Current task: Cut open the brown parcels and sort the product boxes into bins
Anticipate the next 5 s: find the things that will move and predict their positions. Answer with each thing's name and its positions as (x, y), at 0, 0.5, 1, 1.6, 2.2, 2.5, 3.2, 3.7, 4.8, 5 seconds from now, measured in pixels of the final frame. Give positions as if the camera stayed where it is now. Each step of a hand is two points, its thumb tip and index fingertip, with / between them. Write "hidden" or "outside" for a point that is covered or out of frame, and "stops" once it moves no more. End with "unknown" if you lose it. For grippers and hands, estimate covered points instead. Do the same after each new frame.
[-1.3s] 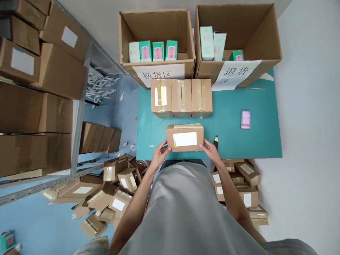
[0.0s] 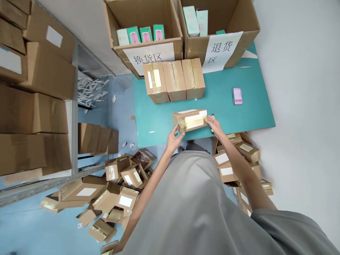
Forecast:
small brown parcel with white labels and handwriting: (190, 120) (184, 117) (184, 117) (184, 115) (185, 123) (185, 122) (183, 124) stops
left hand: (184, 133)/(179, 124) (177, 126)/(172, 121) (175, 129)/(172, 123) (174, 127)/(173, 123) (172, 132)/(171, 130) (176, 136)/(175, 133) (168, 129)/(168, 128) (174, 138)/(172, 131) (174, 138)/(173, 136) (173, 137)/(172, 135)
right hand: (203, 119)/(205, 115) (195, 118)/(196, 111) (195, 125)/(196, 116) (199, 119)/(197, 114) (200, 124)/(198, 124) (200, 128)/(198, 126) (196, 119)/(196, 121) (197, 130)/(195, 126) stops

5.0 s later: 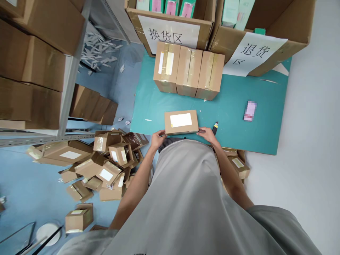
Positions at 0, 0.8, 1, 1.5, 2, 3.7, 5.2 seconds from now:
small brown parcel with white labels and handwriting: (182, 123) (180, 122) (180, 122) (182, 120) (180, 124) (197, 123) (156, 120)
left hand: (168, 134)/(168, 131) (163, 126)/(163, 125) (167, 131)/(164, 125) (166, 123)/(165, 122) (164, 128)/(166, 129) (205, 140)/(211, 132) unknown
right hand: (195, 132)/(195, 130) (198, 122)/(196, 123) (195, 132)/(195, 126) (196, 124)/(196, 128) (194, 133)/(192, 131) (209, 128)/(205, 132) (154, 136)/(144, 128)

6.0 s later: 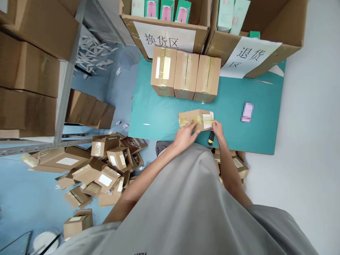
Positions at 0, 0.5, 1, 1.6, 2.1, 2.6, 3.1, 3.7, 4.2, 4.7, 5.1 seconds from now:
small brown parcel with white labels and handwriting: (195, 120) (188, 121) (179, 123) (179, 123) (179, 123) (183, 122) stops
taped brown parcel with white label: (164, 71) (164, 71) (164, 71) (162, 68) (183, 80) (188, 74) stops
plain taped brown parcel: (186, 74) (186, 74) (186, 74) (184, 72) (205, 83) (209, 77) stops
plain brown parcel with yellowish tape: (208, 78) (208, 78) (208, 78) (207, 75) (227, 86) (230, 80) stops
black and yellow utility knife: (211, 137) (211, 137) (211, 137) (211, 137) (211, 137) (211, 137) (210, 125) (174, 126) (172, 125) (197, 119) (217, 118)
left hand: (197, 131)/(196, 122) (179, 127)/(175, 119) (155, 86)/(146, 82) (160, 78)/(157, 77) (182, 89)/(177, 86) (173, 108)/(162, 101) (181, 131)/(168, 115) (172, 130)/(170, 117) stops
right hand: (211, 119)/(208, 121) (203, 123)/(202, 122) (208, 92)/(213, 92) (204, 90)/(209, 89) (224, 98)/(226, 98) (212, 123)/(220, 123) (210, 122)/(210, 121) (176, 127)/(179, 124) (174, 125)/(175, 122) (187, 123)/(190, 122) (206, 121)/(208, 121)

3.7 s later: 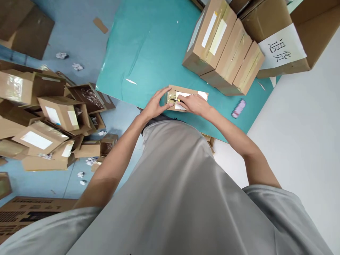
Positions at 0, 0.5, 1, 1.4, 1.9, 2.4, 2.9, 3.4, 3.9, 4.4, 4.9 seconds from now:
small brown parcel with white labels and handwriting: (186, 99) (187, 99) (184, 100) (186, 100) (175, 97) (198, 101) (202, 102) stops
black and yellow utility knife: (181, 101) (179, 100) (207, 103) (225, 109) (207, 114) (225, 113) (211, 116) (201, 112) (197, 115) (200, 117) (198, 119)
left hand: (174, 105)/(172, 87) (173, 105)/(171, 86) (173, 104)/(169, 86) (173, 103)/(169, 85) (156, 98)/(150, 79) (185, 101)/(185, 89) (193, 96)/(192, 91) (195, 98)/(191, 92) (191, 99)/(190, 94) stops
right hand: (178, 102)/(179, 99) (176, 100)/(176, 96) (189, 102)/(191, 102) (209, 107)/(209, 107) (195, 102)/(198, 110) (214, 102)/(213, 106) (205, 114)/(200, 108) (195, 111)/(193, 105) (196, 118)/(192, 117) (198, 120)/(192, 118) (193, 125)/(189, 117)

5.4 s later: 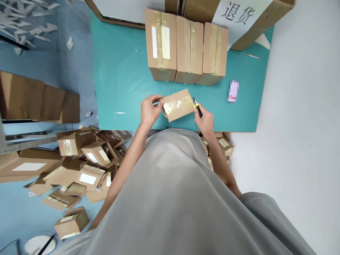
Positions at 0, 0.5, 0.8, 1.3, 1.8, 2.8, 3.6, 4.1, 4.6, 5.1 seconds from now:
small brown parcel with white labels and handwriting: (178, 106) (178, 106) (178, 106) (178, 106) (179, 107) (157, 114) (180, 111) stops
black and yellow utility knife: (198, 108) (198, 113) (196, 111) (195, 110) (196, 112) (184, 114) (185, 112) (174, 114) (174, 113) (196, 109)
left hand: (165, 101)/(165, 97) (189, 112)/(191, 105) (190, 115)/(192, 105) (191, 117)/(192, 105) (191, 117)/(192, 106) (149, 125)/(142, 115) (168, 116)/(166, 108) stops
right hand: (197, 108)/(195, 105) (197, 113)/(195, 107) (196, 113)/(196, 106) (195, 112)/(194, 108) (197, 116)/(196, 115) (180, 106)/(181, 111) (184, 111)/(182, 108) (173, 115)/(174, 114) (175, 112)/(173, 112) (186, 111)/(187, 114)

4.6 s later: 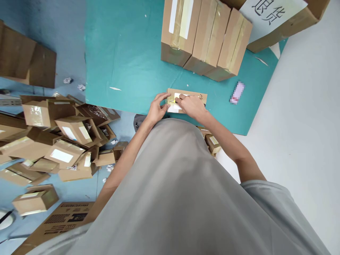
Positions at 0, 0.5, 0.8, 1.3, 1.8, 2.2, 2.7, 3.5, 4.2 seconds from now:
small brown parcel with white labels and handwriting: (186, 102) (186, 102) (187, 103) (167, 99) (185, 98) (185, 99) (187, 99) (184, 100) (188, 98)
black and yellow utility knife: (178, 103) (202, 104) (223, 109) (196, 110) (208, 100) (200, 104) (175, 107) (201, 105) (204, 106)
left hand: (172, 104)/(171, 95) (171, 103)/(170, 94) (171, 102)/(170, 94) (147, 98)/(145, 90) (171, 101)/(170, 93) (173, 93)/(172, 90) (175, 95)/(172, 92) (173, 93)/(171, 90) (196, 109)/(200, 102)
right hand: (181, 102)/(177, 101) (191, 103)/(191, 106) (216, 109)/(212, 111) (188, 103)/(190, 108) (198, 97)/(200, 100) (195, 106)/(195, 100) (177, 111)/(178, 105) (198, 108)/(198, 103) (204, 108)/(203, 101)

